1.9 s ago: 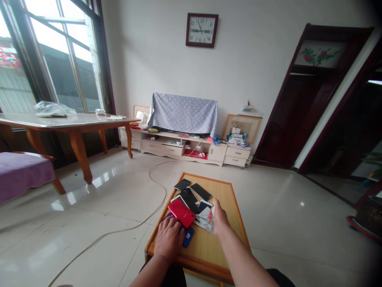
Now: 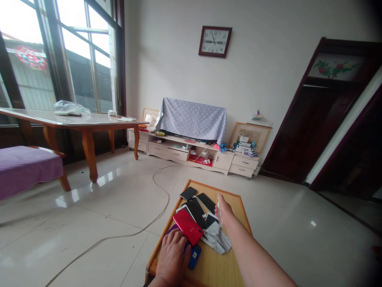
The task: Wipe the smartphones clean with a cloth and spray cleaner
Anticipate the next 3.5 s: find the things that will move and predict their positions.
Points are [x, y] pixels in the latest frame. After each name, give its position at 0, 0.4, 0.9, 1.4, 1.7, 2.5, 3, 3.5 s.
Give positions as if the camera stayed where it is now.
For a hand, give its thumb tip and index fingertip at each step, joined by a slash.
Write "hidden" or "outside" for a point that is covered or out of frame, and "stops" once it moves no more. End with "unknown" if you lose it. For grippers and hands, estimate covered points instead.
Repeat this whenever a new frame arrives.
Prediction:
small clear spray bottle: [218, 212] [225, 233] [238, 272] [237, 276] [220, 262] [220, 262] [232, 262] [213, 250]

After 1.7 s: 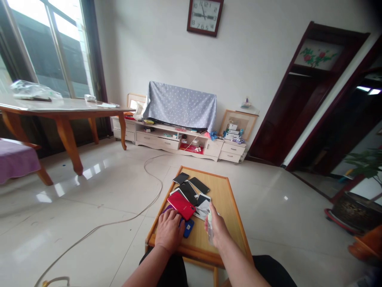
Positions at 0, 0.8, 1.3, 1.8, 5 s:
small clear spray bottle: [209, 226] [211, 226] [219, 224] [204, 218] [188, 165]
right hand: [211, 204]/[208, 218] [213, 206]/[209, 218] [220, 205]/[216, 218] [210, 198]/[203, 209] [186, 160]/[189, 160]

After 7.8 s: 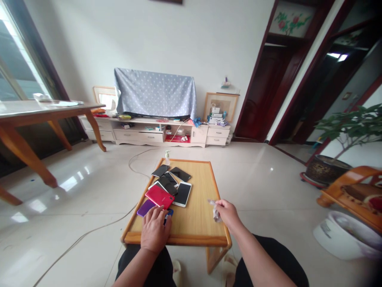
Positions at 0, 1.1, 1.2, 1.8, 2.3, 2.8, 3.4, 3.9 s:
white wiping cloth: [215, 210] [206, 213] [206, 210] [200, 208] [198, 205] [205, 214] [201, 204] [201, 203]
left hand: [170, 217]/[169, 213] [168, 218]/[168, 213] [168, 218]/[168, 214] [167, 218]/[167, 214] [166, 219]/[167, 215] [174, 223]/[177, 216] [190, 219]/[187, 209] [187, 218]/[186, 207]
right hand: [216, 205]/[215, 206] [210, 215]/[209, 216] [211, 209]/[210, 211] [203, 205]/[205, 208] [202, 202]/[202, 205] [205, 209]/[204, 213] [201, 210]/[198, 212] [203, 208]/[199, 204]

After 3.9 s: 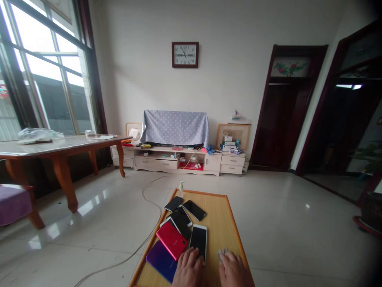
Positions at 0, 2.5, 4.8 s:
white wiping cloth: [222, 254] [224, 246] [221, 242]
white smartphone with black screen: [198, 242] [208, 246] [208, 245]
red smartphone: [172, 240] [172, 240] [184, 207]
left hand: [205, 277]/[204, 259] [211, 263]/[202, 244] [187, 221]/[190, 210]
right hand: [225, 263]/[219, 256] [230, 252]/[225, 250] [223, 248]/[222, 249]

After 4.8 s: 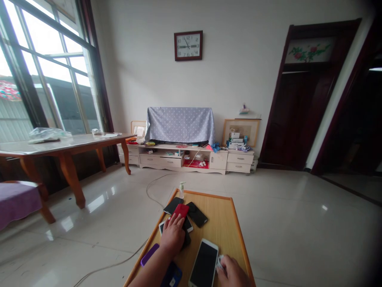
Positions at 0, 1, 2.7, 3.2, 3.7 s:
white wiping cloth: [220, 262] [222, 275] hidden [218, 261] [213, 273]
white smartphone with black screen: [204, 264] [208, 270] hidden hidden [211, 276]
left hand: [181, 232]/[185, 219] outside/[200, 267] unknown
right hand: [222, 270]/[222, 271] [231, 285]/[225, 284] unknown

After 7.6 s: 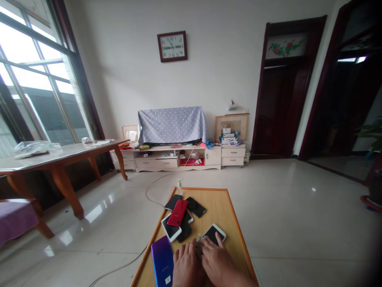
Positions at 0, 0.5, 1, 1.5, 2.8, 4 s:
white wiping cloth: [199, 243] [200, 238] [199, 239] [202, 244] [215, 247] [200, 253]
white smartphone with black screen: [211, 239] [212, 238] [212, 237] [212, 240] [209, 250] [200, 253]
left hand: [201, 259]/[196, 241] [201, 258]/[197, 239] [200, 258]/[197, 238] [201, 263]/[199, 247] [205, 272]/[198, 253] [188, 273]/[189, 258]
right hand: [203, 254]/[195, 243] [203, 250]/[196, 238] [203, 249]/[196, 238] [203, 264]/[197, 248] [212, 261]/[210, 246] [198, 267]/[196, 260]

